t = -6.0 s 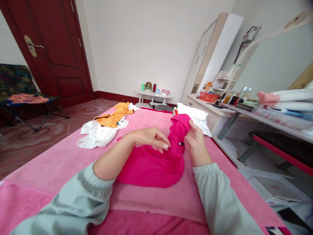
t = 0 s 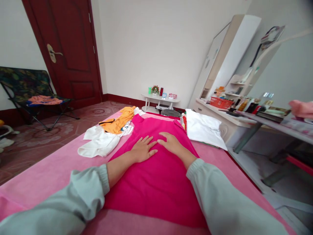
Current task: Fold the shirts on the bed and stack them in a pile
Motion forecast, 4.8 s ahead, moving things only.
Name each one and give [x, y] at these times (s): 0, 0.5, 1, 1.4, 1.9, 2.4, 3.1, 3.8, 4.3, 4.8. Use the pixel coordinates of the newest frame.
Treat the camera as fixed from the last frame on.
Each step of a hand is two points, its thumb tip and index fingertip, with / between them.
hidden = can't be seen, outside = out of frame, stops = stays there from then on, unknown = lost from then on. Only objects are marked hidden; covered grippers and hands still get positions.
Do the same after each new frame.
magenta short-sleeved shirt: [156, 163] [150, 158] [155, 156] [159, 157] [158, 157] [161, 153] [158, 165] [158, 160] [158, 160] [155, 160]
left hand: [158, 151]/[158, 142] [143, 125]/[143, 122] [149, 123]/[149, 121] [154, 146]/[160, 134] [155, 146]/[162, 139] [149, 131]/[151, 134] [130, 111]/[128, 108] [112, 162]/[116, 150] unknown
right hand: [160, 140]/[159, 134] [159, 142]/[159, 137] [162, 141]/[161, 137] [175, 136]/[177, 132] [177, 124]/[179, 119] [180, 119]/[180, 119] [192, 136]/[191, 139] [212, 183]/[208, 172] [212, 177]/[205, 176] [216, 195]/[218, 206]

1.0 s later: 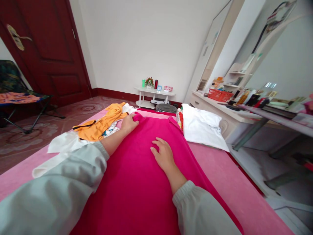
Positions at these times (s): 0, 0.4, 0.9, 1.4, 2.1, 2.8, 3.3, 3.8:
magenta short-sleeved shirt: [147, 163] [149, 168] [150, 165] [153, 161] [146, 189] [148, 172] [148, 172] [144, 173]
left hand: [138, 123]/[138, 121] [143, 154]/[151, 139] [145, 154]/[153, 144] [136, 135]/[139, 139] [106, 113]/[106, 108] [81, 188]/[90, 167] unknown
right hand: [154, 146]/[153, 141] [169, 140]/[172, 135] [172, 123]/[174, 117] [175, 117]/[175, 117] [191, 147]/[190, 150] [216, 204]/[210, 185] [222, 213]/[209, 200] outside

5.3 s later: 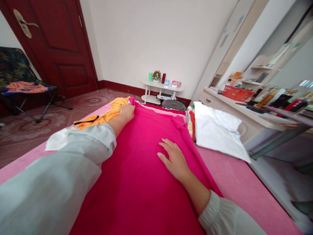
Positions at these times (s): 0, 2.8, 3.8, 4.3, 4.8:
magenta short-sleeved shirt: [149, 160] [147, 197] [153, 163] [154, 163] [146, 167]
left hand: [134, 113]/[135, 109] outside unknown
right hand: [159, 153]/[159, 144] outside [181, 117]/[180, 113] [183, 118]/[184, 117] [169, 120]/[168, 113]

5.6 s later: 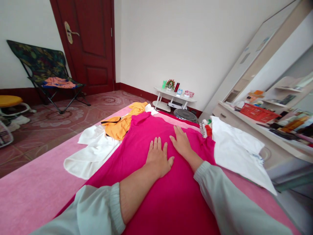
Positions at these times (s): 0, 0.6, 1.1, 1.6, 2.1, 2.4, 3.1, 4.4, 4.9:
magenta short-sleeved shirt: [161, 173] [161, 173] [161, 173] [161, 173] [161, 173] [161, 173] [161, 173] [162, 184] [164, 199]
left hand: [174, 156]/[166, 143] [173, 156]/[166, 143] [163, 131]/[160, 124] [158, 135]/[157, 128] [158, 153]/[156, 141] [158, 152]/[156, 141] [154, 160]/[152, 146] [155, 125]/[153, 122] [148, 166]/[150, 152]
right hand: [172, 136]/[175, 128] [181, 149]/[185, 142] [181, 149]/[185, 142] [181, 149]/[186, 142] [182, 148]/[186, 142] [165, 156]/[174, 144] [172, 169]/[175, 153] [169, 165]/[167, 156] [172, 164]/[170, 155]

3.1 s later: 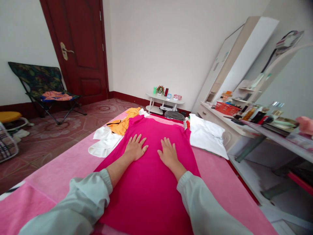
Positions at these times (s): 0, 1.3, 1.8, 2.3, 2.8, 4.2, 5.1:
magenta short-sleeved shirt: [149, 163] [154, 161] [154, 164] [151, 168] [159, 163] [163, 156] [164, 155]
left hand: [148, 146]/[146, 138] [147, 123]/[146, 121] [144, 149]/[145, 141] [112, 176]/[110, 177] [133, 186]/[134, 176] [162, 144]/[158, 136] [162, 143]/[158, 137]
right hand: [160, 151]/[163, 141] [158, 148]/[157, 143] [161, 147]/[159, 142] [157, 135]/[158, 131] [161, 130]/[162, 126] [164, 124]/[166, 121] [166, 124]/[165, 120]

